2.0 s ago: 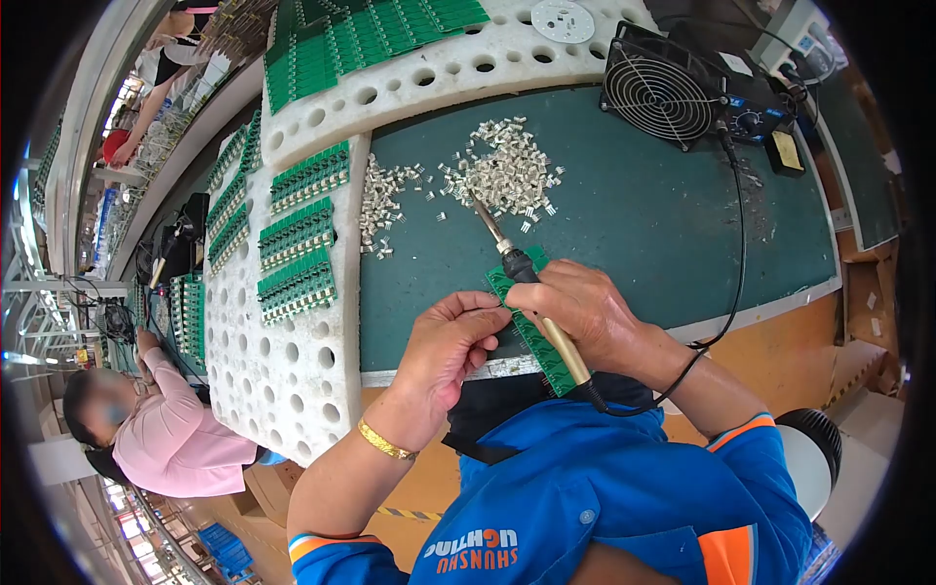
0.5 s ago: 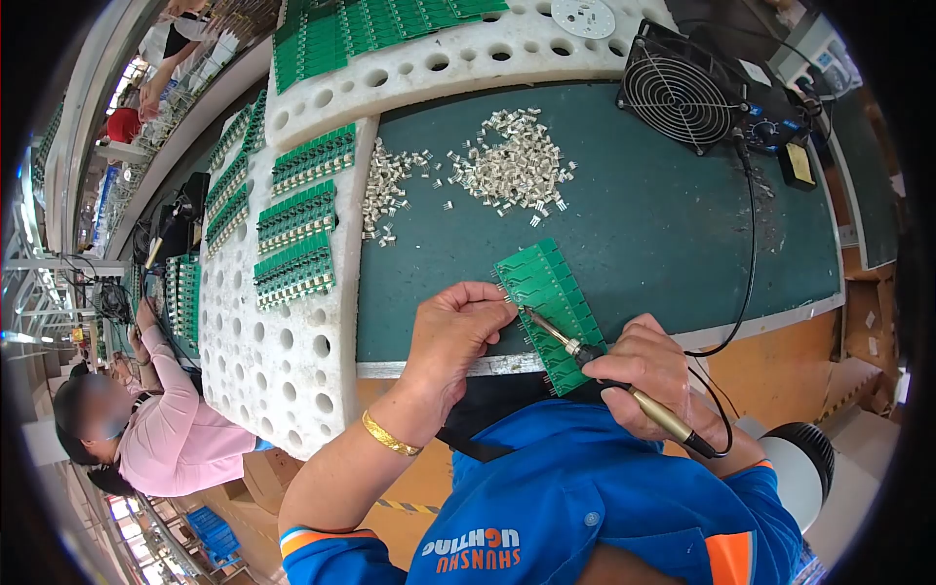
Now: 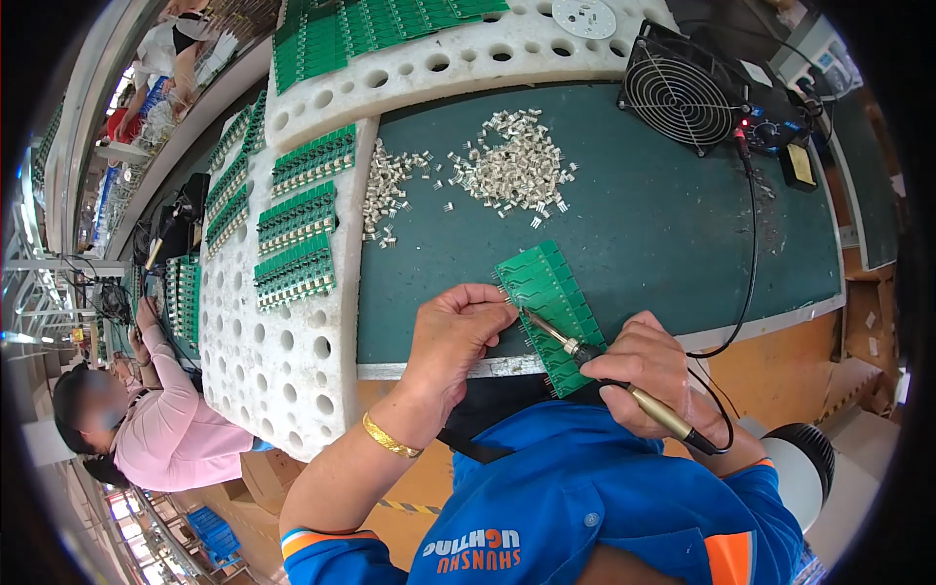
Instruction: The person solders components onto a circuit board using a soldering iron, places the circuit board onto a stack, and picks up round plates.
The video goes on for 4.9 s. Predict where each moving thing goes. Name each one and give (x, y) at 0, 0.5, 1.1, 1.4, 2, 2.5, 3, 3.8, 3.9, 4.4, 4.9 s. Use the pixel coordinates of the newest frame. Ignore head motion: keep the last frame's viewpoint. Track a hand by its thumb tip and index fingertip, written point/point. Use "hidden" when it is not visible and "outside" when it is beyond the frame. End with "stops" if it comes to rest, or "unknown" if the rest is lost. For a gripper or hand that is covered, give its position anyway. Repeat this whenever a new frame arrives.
soldering iron with gold handle: (614, 374) (615, 372) (631, 360) (626, 369) (631, 367) (634, 354) (628, 334) (628, 320) (632, 321) (592, 340) (601, 335)
left hand: (515, 308)/(507, 299) (515, 308)/(506, 299) (516, 310)/(507, 298) (514, 312)/(508, 301) (516, 308)/(510, 299) (472, 312)/(475, 304) (487, 315)/(483, 311) (501, 315)/(494, 290) (493, 315)/(486, 291) (477, 324)/(475, 311) (523, 321)/(525, 318)
right hand: (604, 386)/(594, 370) (607, 378)/(595, 365) (620, 370)/(605, 358) (616, 375)/(604, 365) (622, 373)/(611, 358) (624, 364)/(613, 338) (621, 349)/(600, 324) (624, 334)/(602, 314) (630, 334)/(609, 312) (573, 384)/(576, 342) (576, 375)/(583, 336)

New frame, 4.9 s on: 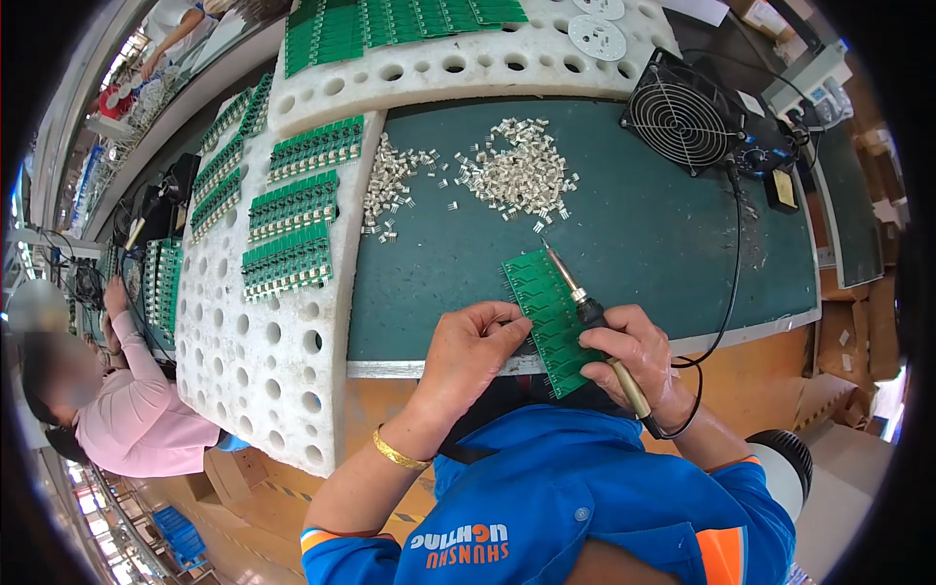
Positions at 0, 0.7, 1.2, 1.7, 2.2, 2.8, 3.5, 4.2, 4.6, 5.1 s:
soldering iron with gold handle: (603, 335) (625, 301) (588, 289) (593, 287) (604, 292) (610, 281) (608, 280) stops
green circuit board panel: (554, 322) (535, 334) (512, 356) (509, 352) (504, 347) (505, 330) stops
left hand: (524, 320)/(525, 319) (501, 335)/(509, 327) (476, 356)/(484, 346) (480, 349)/(488, 341) (452, 350)/(456, 339) (438, 385)/(440, 370) (437, 380)/(439, 365) stops
right hand: (577, 373)/(587, 335) (588, 332)/(607, 297) (543, 302)/(561, 274) (555, 298)/(570, 275) (562, 296)/(579, 280) (569, 285)/(586, 267) (567, 288)/(586, 264) (565, 282)/(581, 262) stops

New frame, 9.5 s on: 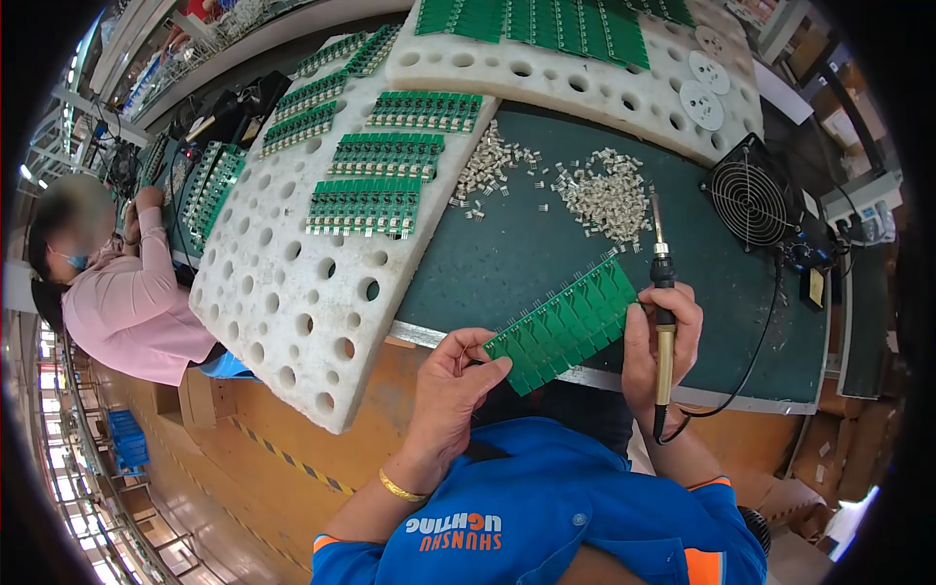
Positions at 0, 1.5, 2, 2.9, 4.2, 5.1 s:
left hand: (507, 357)/(495, 338) (544, 336)/(535, 329) (548, 341)/(540, 318) (547, 339)/(538, 320) (496, 331)/(513, 330) (496, 331)/(508, 340)

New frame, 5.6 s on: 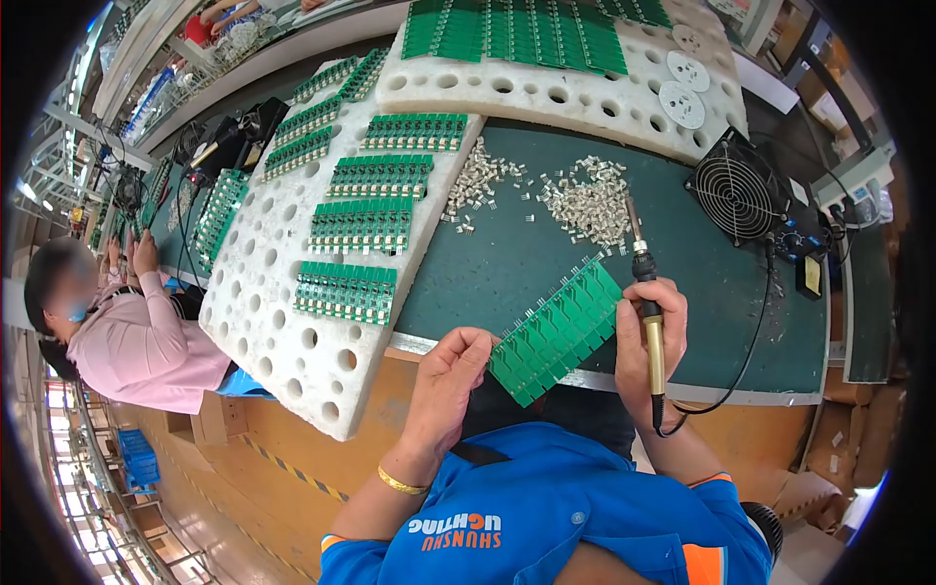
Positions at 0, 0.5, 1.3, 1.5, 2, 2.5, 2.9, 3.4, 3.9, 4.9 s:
soldering iron with gold handle: (651, 310) (650, 310) (651, 310) (652, 312) (644, 315) (652, 317) (629, 381) (618, 381) (620, 376) (627, 369)
green circuit board panel: (559, 331) (553, 329) (553, 333) (558, 344) (561, 350) (559, 341) (554, 335) stops
left hand: (484, 336)/(494, 345) (477, 334)/(489, 343) (478, 334)/(487, 345) (499, 340)/(503, 346) (533, 348)/(535, 335) (529, 343)/(531, 332) (524, 335)/(527, 321) (522, 336)/(526, 325) (522, 335)/(526, 327) (514, 330)/(508, 311)
right hand: (623, 301)/(636, 288) (622, 300)/(636, 287) (624, 298)/(636, 285) (623, 303)/(636, 290) (617, 307)/(629, 298) (624, 330)/(639, 302) (637, 392)/(626, 376) (619, 391)/(610, 379) (616, 390)/(606, 378) (617, 378)/(607, 364)

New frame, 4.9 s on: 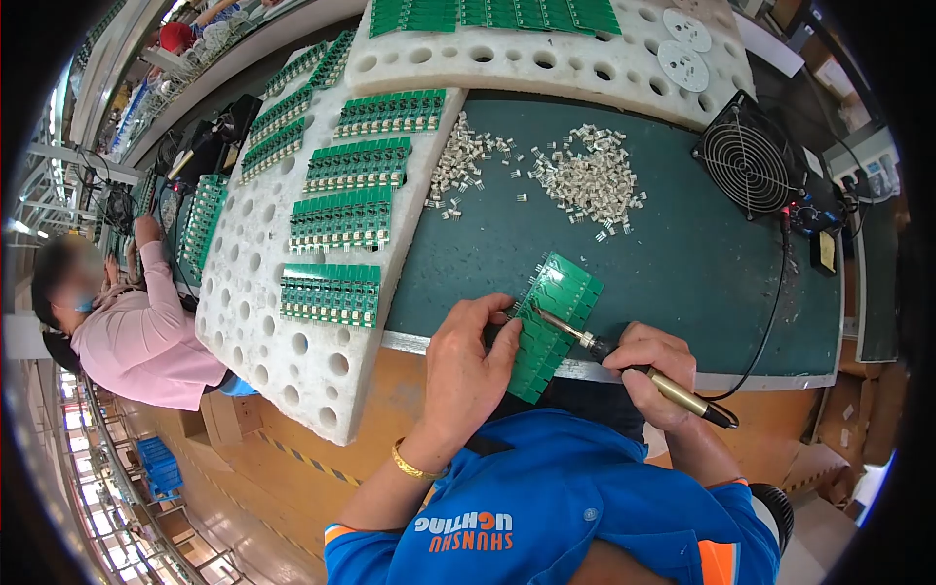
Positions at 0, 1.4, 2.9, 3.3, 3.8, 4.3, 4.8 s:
soldering iron with gold handle: (635, 366) (621, 352) (617, 332) (609, 332) (612, 335) (641, 339) (650, 334)
green circuit board panel: (550, 326) (544, 325) (542, 326) (540, 325) (543, 332) (551, 339) (555, 346)
left hand: (509, 324)/(502, 303) (501, 307)/(503, 300) (506, 351)/(480, 329) (518, 359)/(489, 331) (515, 361)/(503, 344) (512, 367)/(506, 352) (509, 370)/(501, 357)
right hand: (624, 375)/(612, 362) (612, 356)/(598, 345) (590, 360)/(601, 328) (577, 359)/(583, 324) (576, 364)/(583, 332) (597, 365)/(613, 338) (604, 360)/(625, 337)

